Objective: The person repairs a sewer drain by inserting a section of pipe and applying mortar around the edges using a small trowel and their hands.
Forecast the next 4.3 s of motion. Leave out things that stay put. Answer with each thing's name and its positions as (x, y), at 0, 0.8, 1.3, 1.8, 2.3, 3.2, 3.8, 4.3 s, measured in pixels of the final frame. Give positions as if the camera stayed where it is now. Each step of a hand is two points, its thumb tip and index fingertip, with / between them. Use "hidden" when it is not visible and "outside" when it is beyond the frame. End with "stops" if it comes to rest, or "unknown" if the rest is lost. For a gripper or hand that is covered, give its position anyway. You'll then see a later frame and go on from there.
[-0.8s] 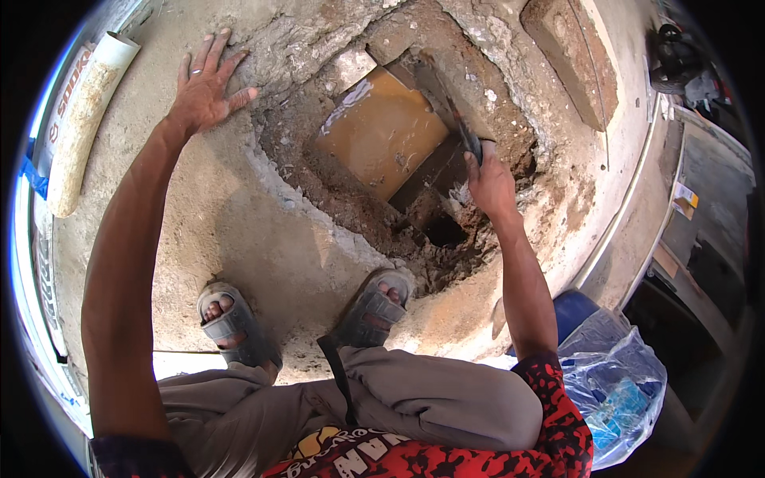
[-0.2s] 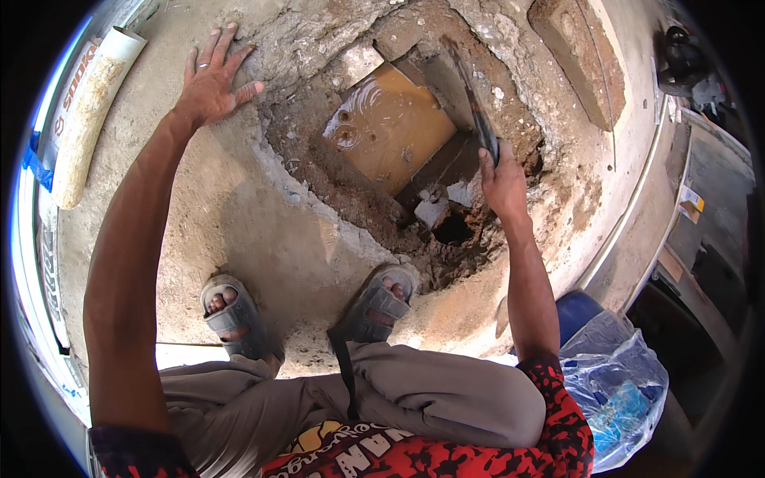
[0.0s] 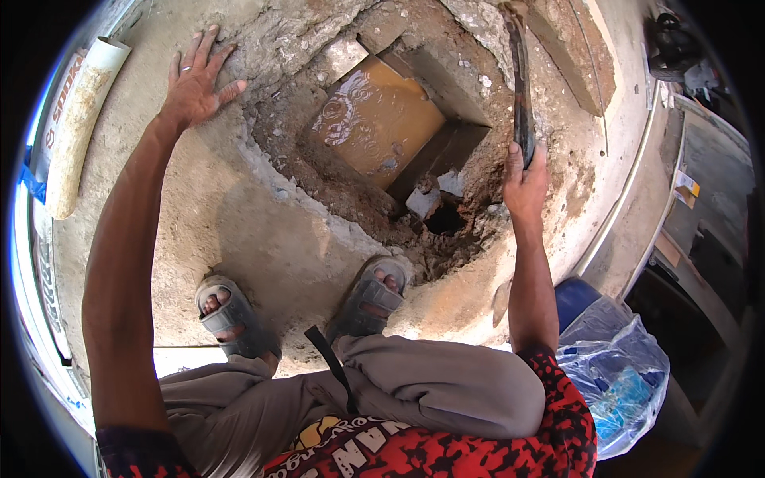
dark-handled hammer: (521, 86) (520, 304) (520, 304) (520, 304) (520, 304) (520, 304) (520, 304) (517, 294)
small wooden-handled trowel: (501, 305) (501, 305) (501, 305) (501, 305) (501, 305) (501, 305) (489, 308) (483, 324)
muddy broken pipe fragment: (423, 201) (414, 197) (403, 198) (340, 36) hidden hidden hidden hidden
right hand: (514, 149)/(522, 150) (411, 203)/(432, 193) (399, 199)/(417, 189) (439, 78)/(426, 50) (405, 175)/(408, 168) (517, 296)/(513, 296) (477, 300)/(474, 297) (503, 291)/(505, 303)

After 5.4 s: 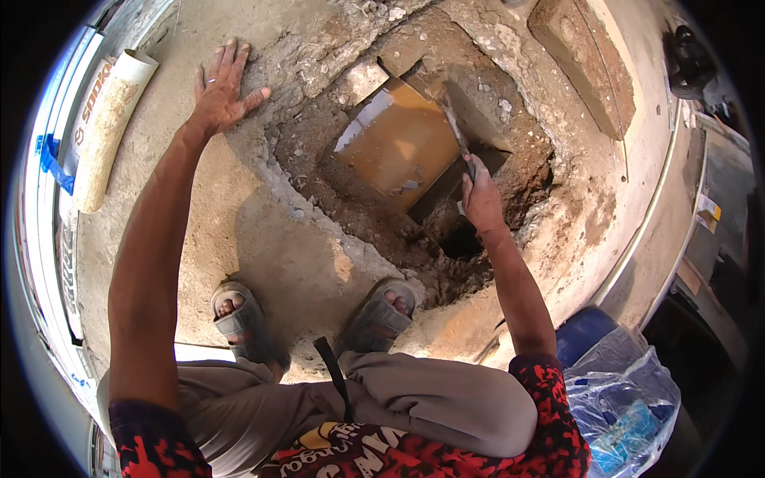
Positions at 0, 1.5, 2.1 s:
dark-handled hammer: (459, 135) (466, 176) (474, 162)
right hand: (475, 183)/(482, 166) (473, 212)/(472, 212) (430, 169)/(438, 152)

